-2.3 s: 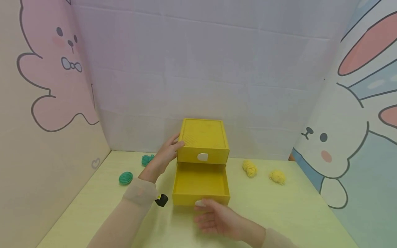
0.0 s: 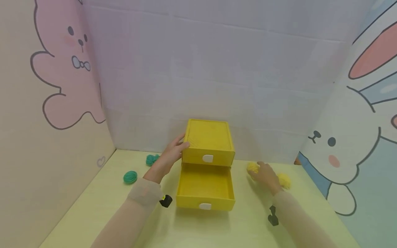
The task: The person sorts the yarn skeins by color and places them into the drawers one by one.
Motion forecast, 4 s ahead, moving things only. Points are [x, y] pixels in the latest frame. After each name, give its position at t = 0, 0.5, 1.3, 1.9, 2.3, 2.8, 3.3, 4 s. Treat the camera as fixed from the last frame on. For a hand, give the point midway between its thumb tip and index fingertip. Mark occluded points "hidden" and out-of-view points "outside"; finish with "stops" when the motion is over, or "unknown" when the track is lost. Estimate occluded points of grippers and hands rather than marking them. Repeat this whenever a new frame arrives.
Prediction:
long yellow yarn skein: [254, 169] [249, 172] [248, 165] [225, 169] [202, 176] [192, 182] stops
right hand: [253, 167] [247, 172] [245, 164] [221, 170] [198, 177] [188, 182] [189, 180] [224, 173]

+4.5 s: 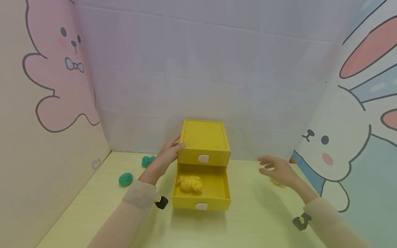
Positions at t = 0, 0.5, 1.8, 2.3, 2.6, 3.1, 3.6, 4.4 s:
small round yellow yarn skein: [278, 182] [278, 182] [275, 179] [264, 170] [252, 169] [230, 172] [216, 178] [211, 183]
right hand: [257, 164] [274, 170] [273, 178] [260, 170] [248, 169] [226, 171] [213, 177] [209, 182]

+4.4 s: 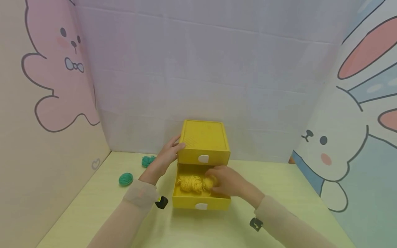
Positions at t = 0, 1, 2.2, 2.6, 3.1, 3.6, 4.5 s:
yellow middle drawer with white handle: [202, 194] [202, 194] [202, 194] [202, 194] [201, 194] [201, 191] [202, 177]
right hand: [208, 182] [232, 183] [220, 217] [209, 213] [199, 208] [197, 202] [198, 183]

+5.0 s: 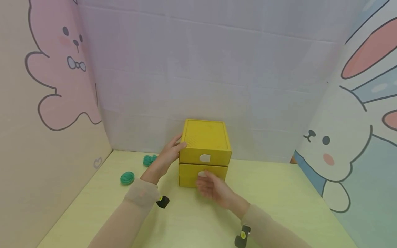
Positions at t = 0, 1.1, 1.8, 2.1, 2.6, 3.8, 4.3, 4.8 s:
left hand: [183, 138] [183, 138] [183, 138] [183, 138] [183, 138] [182, 138] [171, 146] [174, 173]
right hand: [200, 175] [199, 173] [214, 178] [232, 167] [232, 140] [225, 139] stops

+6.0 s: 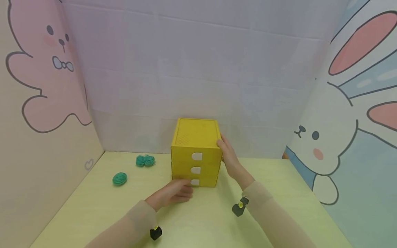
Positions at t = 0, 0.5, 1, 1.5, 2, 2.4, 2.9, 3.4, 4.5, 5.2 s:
yellow bottom drawer with white handle: [195, 182] [195, 182] [195, 182] [195, 182] [195, 182] [194, 184] [194, 188] [194, 190] [195, 196] [195, 197]
left hand: [190, 185] [195, 185] [196, 185] [196, 185] [196, 185] [195, 191] [196, 198] [196, 203] [196, 214] [196, 219]

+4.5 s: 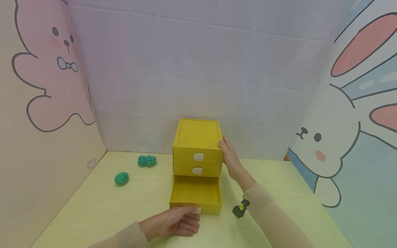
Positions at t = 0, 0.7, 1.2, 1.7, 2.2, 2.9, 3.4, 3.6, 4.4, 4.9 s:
green bow-shaped yarn skein: [147, 161] [147, 161] [147, 161] [147, 161] [147, 161] [147, 161] [147, 161] [147, 161] [150, 164] [152, 169]
left hand: [197, 214] [197, 219] [197, 221] [199, 225] [195, 200] [152, 154] [150, 149] [151, 154] [149, 165] [152, 170]

